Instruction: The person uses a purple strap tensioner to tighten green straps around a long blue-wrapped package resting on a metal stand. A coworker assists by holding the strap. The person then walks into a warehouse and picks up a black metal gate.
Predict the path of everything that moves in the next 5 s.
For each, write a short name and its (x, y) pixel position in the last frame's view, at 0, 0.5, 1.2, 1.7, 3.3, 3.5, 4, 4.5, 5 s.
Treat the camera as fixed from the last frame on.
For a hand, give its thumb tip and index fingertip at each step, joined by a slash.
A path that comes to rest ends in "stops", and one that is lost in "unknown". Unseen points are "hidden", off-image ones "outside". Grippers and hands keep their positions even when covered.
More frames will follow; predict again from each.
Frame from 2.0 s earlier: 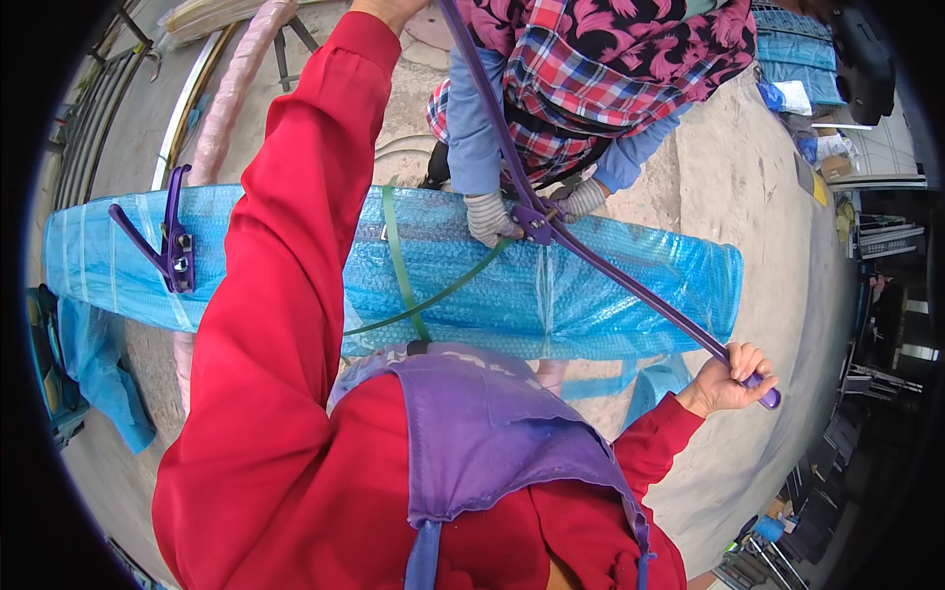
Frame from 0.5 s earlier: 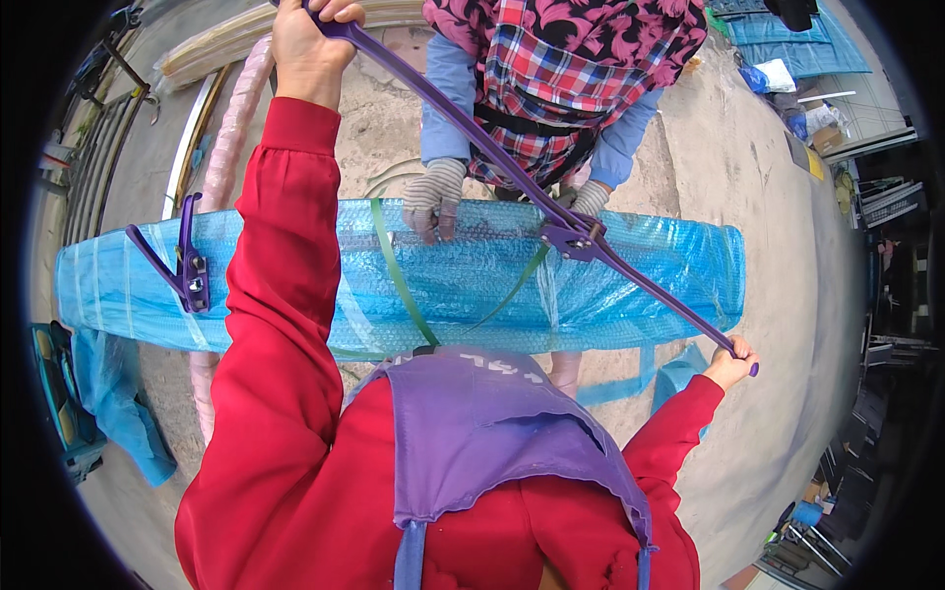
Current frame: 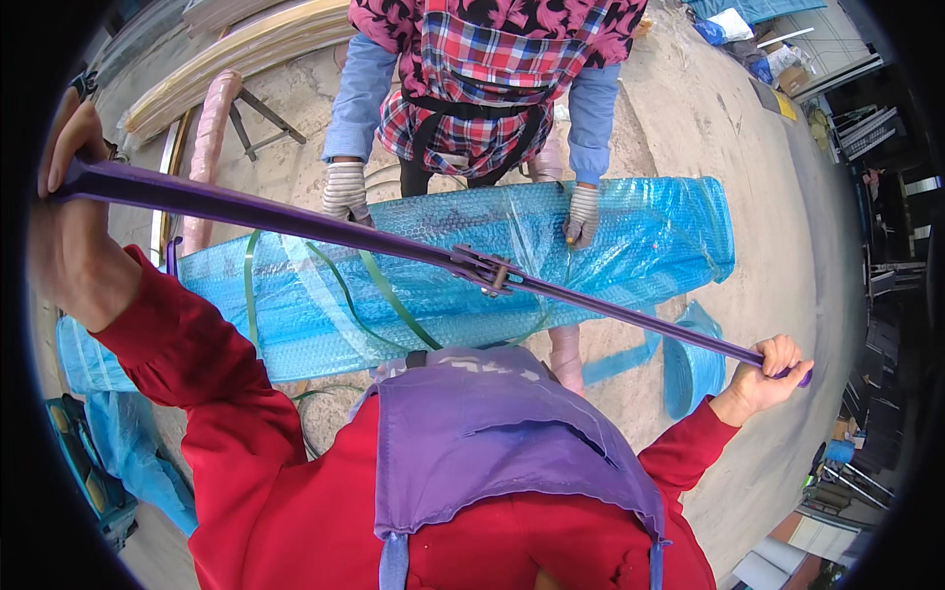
purple long-handled strap crimping tool: (484, 270) (309, 294) (261, 295) (254, 319) (192, 448) (186, 438) (202, 429) (209, 435) (214, 436)
right hand: (812, 360)/(790, 369) (587, 348)/(569, 334) (494, 366)/(488, 355) (467, 372)/(456, 340) (341, 518)/(351, 515) (324, 516)/(335, 508) (305, 506)/(315, 511) (311, 514)/(321, 511) (320, 515)/(331, 517)

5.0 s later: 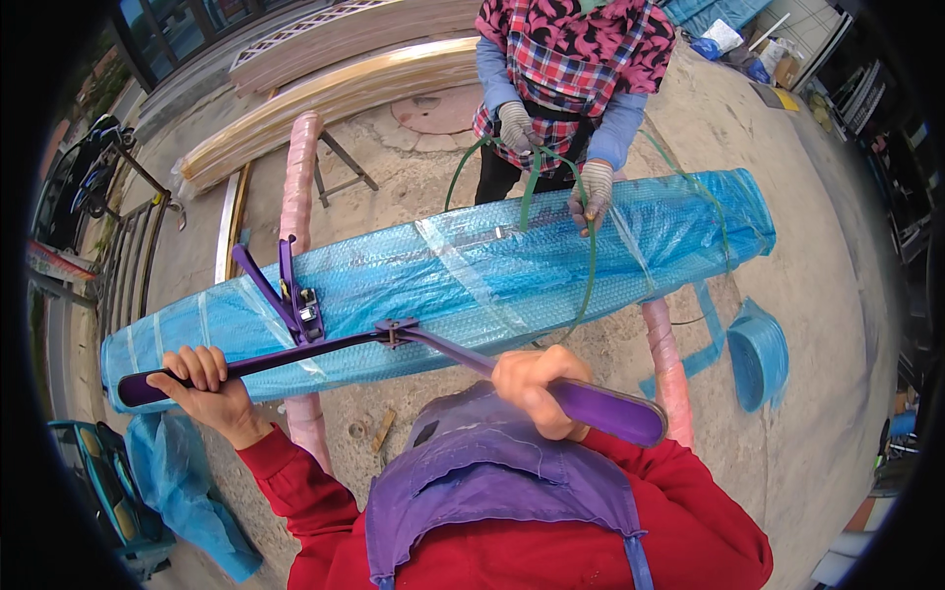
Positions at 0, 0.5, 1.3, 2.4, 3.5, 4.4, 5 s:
left hand: (151, 382)/(186, 378) (155, 400)/(190, 393) (157, 408)/(192, 401) (154, 396)/(189, 390) unknown

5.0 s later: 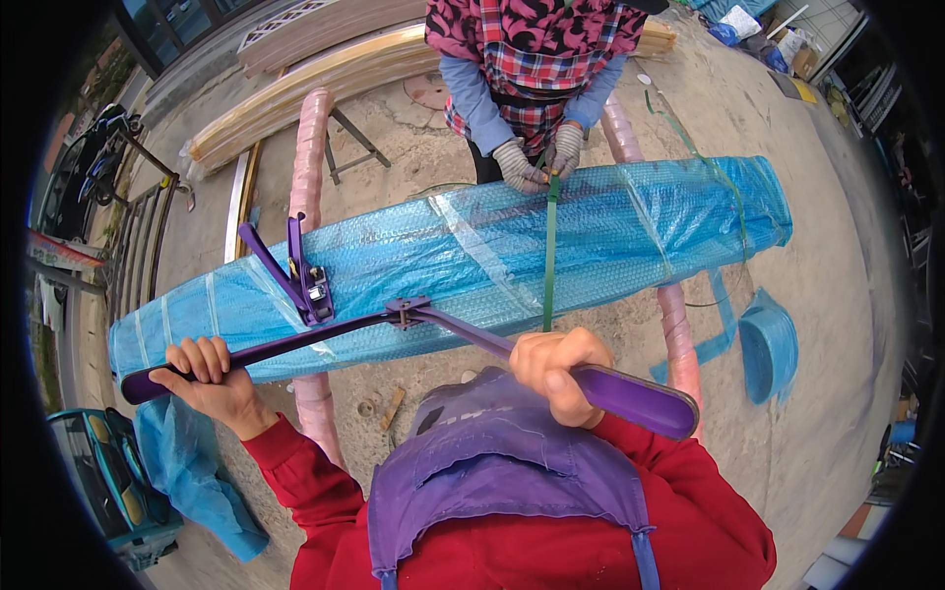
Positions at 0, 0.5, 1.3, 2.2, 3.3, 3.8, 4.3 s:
right hand: (547, 378)/(556, 375) (547, 377)/(556, 374) (545, 375)/(557, 373) (550, 368)/(558, 364) (550, 361)/(559, 361) (550, 363)/(558, 362) (562, 315)/(561, 328)

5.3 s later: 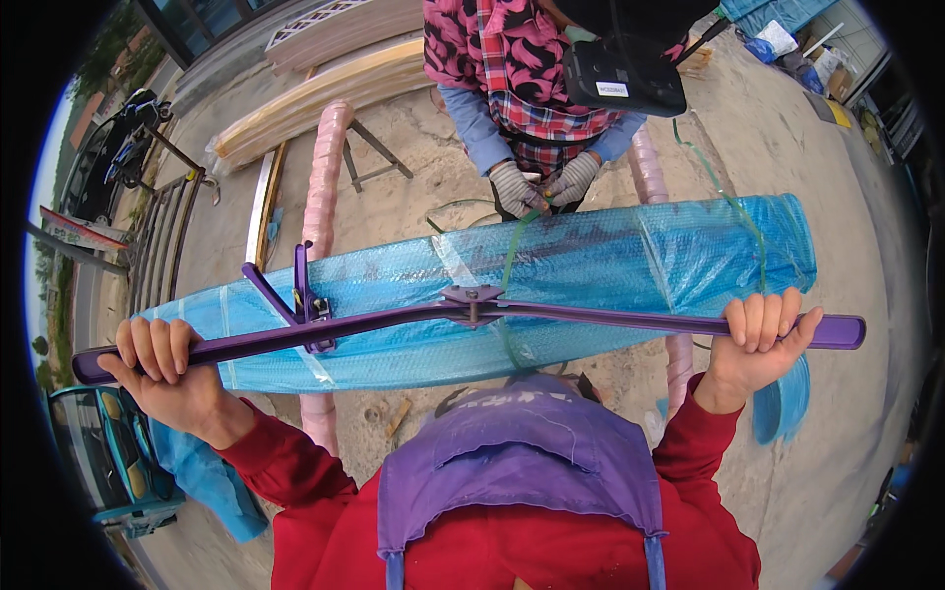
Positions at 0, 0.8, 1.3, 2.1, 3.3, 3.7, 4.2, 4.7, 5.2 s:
purple long-handled strap crimping tool: (472, 307) (513, 200) (538, 173) (494, 190) (411, 149) (389, 164) (450, 195) (516, 186) (528, 210)
left hand: (102, 357)/(135, 366) (191, 80)/(219, 83) (262, 42)/(284, 36) (278, 72)/(298, 69) (295, 6)/(313, 23) outside (364, 33)/(394, 54) (349, 66)/(365, 76) (358, 84)/(380, 97)
right hand: (818, 309)/(785, 333) (835, 324)/(810, 339) (816, 342)/(798, 357) (779, 316)/(758, 334) (788, 252)/(759, 278) (548, 92)/(578, 118) (776, 136)/(761, 168) (817, 288)/(803, 306) (839, 279)/(826, 297)

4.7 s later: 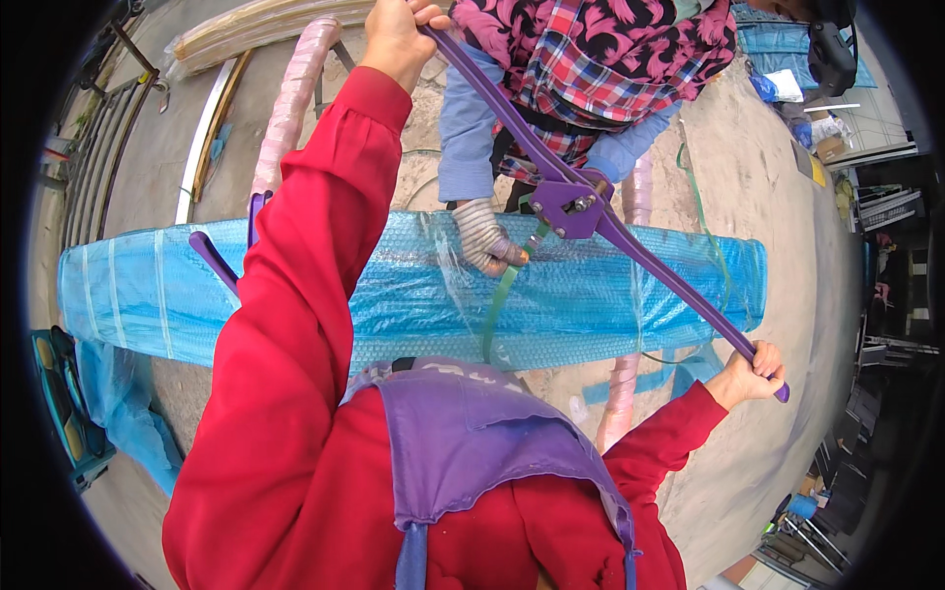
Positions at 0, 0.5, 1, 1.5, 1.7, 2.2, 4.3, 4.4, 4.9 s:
purple long-handled strap crimping tool: (571, 205) (580, 227) (562, 212) (555, 191) (559, 172) (564, 195) (321, 418) (315, 420) (456, 406)
left hand: outside (396, 6)/(420, 32) (378, 14)/(403, 38) (386, 19)/(412, 44) outside outside (200, 115)/(245, 213) (211, 122)/(254, 218) (601, 396)/(590, 376)
right hand: (786, 366)/(771, 377) (806, 366)/(791, 376) (798, 346)/(784, 356) (799, 354)/(783, 362) (810, 360)/(794, 362) (851, 311)/(828, 318) (605, 373)/(590, 386) (601, 377)/(587, 388) (535, 390)/(524, 394)

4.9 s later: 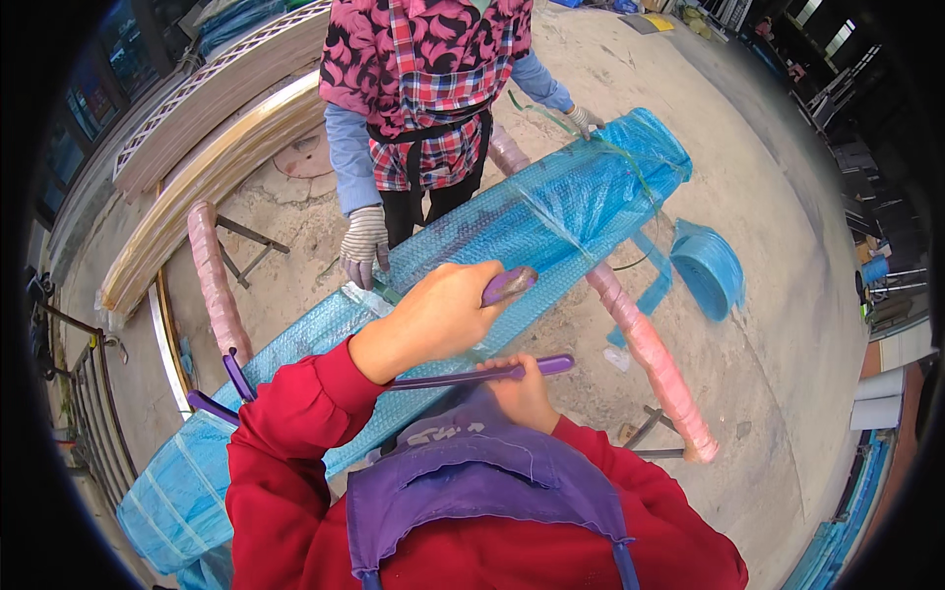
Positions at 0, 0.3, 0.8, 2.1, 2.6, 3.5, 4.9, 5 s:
purple long-handled strap crimping tool: (406, 383) (377, 371) (433, 338) (421, 321) (544, 314) stops
left hand: (514, 299)/(496, 293) (536, 322)/(517, 314) (549, 336)/(535, 309) (516, 308)/(511, 252) (580, 354)/(574, 335) (660, 409)/(655, 402) (716, 439)/(710, 434) (710, 431)/(704, 422)
right hand: (518, 354)/(511, 364) (508, 341)/(497, 337) (559, 345)/(542, 343) (609, 392)/(603, 391) (658, 387)/(652, 384) unknown

